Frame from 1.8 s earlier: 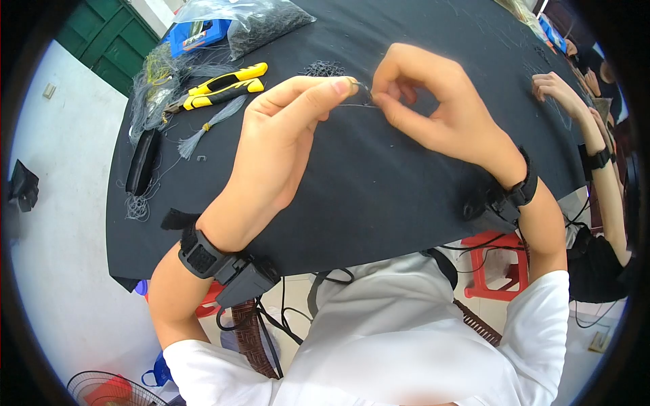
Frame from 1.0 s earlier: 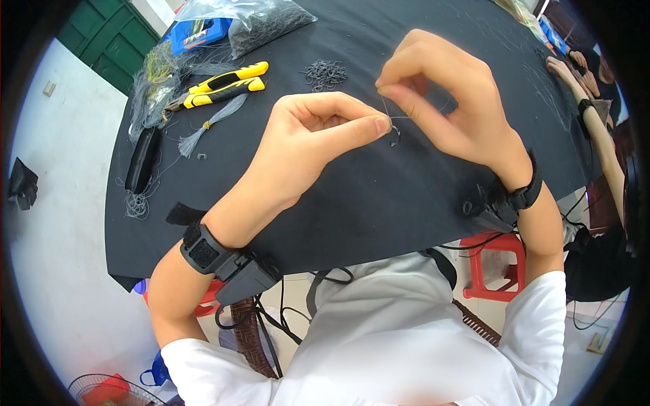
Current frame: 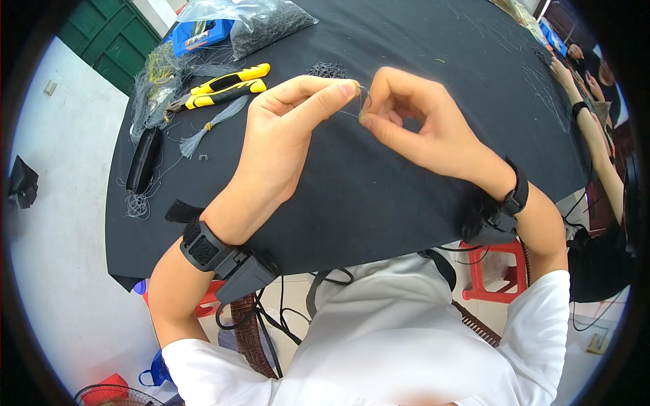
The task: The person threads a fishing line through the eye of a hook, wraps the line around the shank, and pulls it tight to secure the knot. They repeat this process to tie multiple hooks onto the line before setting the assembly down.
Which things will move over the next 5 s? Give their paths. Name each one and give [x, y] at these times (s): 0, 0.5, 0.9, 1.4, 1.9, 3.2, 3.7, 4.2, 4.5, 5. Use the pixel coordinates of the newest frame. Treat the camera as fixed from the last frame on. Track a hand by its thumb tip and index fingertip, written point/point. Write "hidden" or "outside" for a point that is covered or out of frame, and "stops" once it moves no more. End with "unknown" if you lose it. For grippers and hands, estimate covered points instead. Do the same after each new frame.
thin gray fishing line with hook: [360, 104] [354, 114] [349, 120] [358, 125] [364, 122] [314, 89] [294, 107] [291, 105] [286, 121] [332, 111]
left hand: [345, 92]/[354, 87] [349, 101]/[356, 91] [340, 93]/[342, 83] [352, 106]/[352, 95] [356, 111]/[357, 101] [262, 61]/[256, 60] [210, 58]/[203, 60] [201, 60]/[195, 62] [220, 47]/[220, 46] [327, 72]/[333, 57]
right hand: [370, 123]/[378, 121] [366, 141]/[373, 136] [370, 139]/[372, 129] [374, 117]/[375, 111] [382, 119]/[384, 120] [378, 136]/[388, 153] [380, 159]/[389, 175] [380, 157]/[391, 169] [368, 141]/[381, 152] [384, 94]/[372, 83]

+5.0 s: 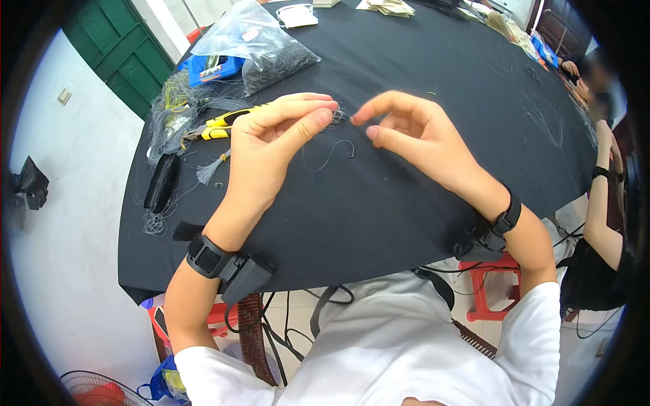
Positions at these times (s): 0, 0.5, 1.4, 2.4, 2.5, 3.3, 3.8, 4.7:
thin gray fishing line with hook: [330, 150] [343, 157] [358, 85] [497, 61] [499, 62] hidden hidden hidden
left hand: [325, 118]/[330, 105] [339, 139]/[348, 124] [282, 96]/[290, 91] [336, 133]/[345, 129] [336, 135]/[345, 131] [320, 110]/[325, 130] [306, 127]/[312, 140] [323, 133]/[336, 139]
right hand: [374, 133]/[364, 124] [365, 152]/[350, 149] [426, 97]/[424, 92] [519, 35]/[515, 33] [526, 35]/[522, 33] [558, 65]/[557, 65] [563, 72]/[561, 69] [531, 115]/[528, 113]

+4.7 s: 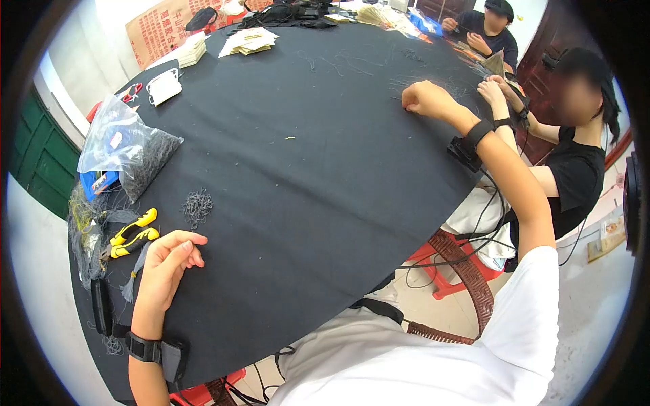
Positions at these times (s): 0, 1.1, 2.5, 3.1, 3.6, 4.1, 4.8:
thin gray fishing line: [408, 108] [407, 73] [231, 244] [235, 252] [249, 256] [252, 265] [261, 271]
left hand: [188, 242]/[202, 240] [192, 244]/[205, 244] [220, 249]/[232, 242] [226, 250]/[230, 241] [230, 253]/[233, 246] [228, 254]/[240, 248] [248, 282]/[251, 282]
right hand: [412, 107]/[408, 106] [415, 36]/[412, 34] [239, 240]/[234, 235] [243, 248]/[244, 236] [241, 243]/[235, 234] [238, 242]/[241, 236] [206, 187]/[202, 182]

